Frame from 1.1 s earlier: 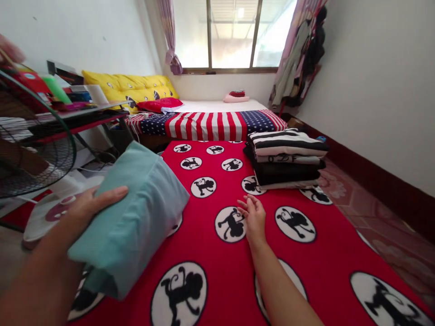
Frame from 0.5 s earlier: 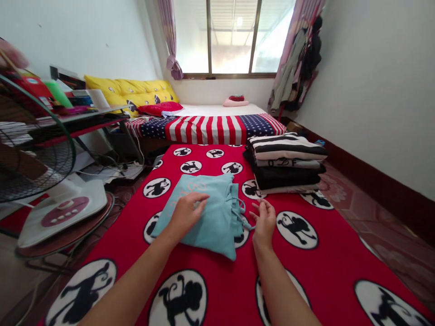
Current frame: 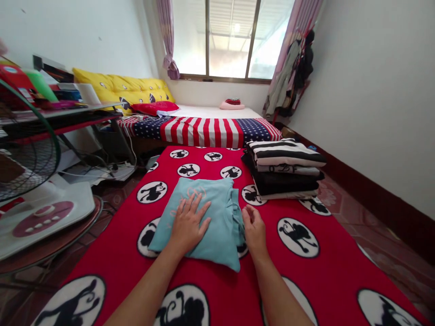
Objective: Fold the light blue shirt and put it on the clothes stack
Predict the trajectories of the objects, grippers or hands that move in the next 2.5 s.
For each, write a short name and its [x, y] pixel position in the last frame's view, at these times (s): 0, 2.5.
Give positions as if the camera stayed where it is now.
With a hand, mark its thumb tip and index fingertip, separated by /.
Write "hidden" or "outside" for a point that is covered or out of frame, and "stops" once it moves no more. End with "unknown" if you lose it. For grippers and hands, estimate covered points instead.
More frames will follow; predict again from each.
left hand: [208, 218]/[212, 203] [173, 208]/[174, 203]

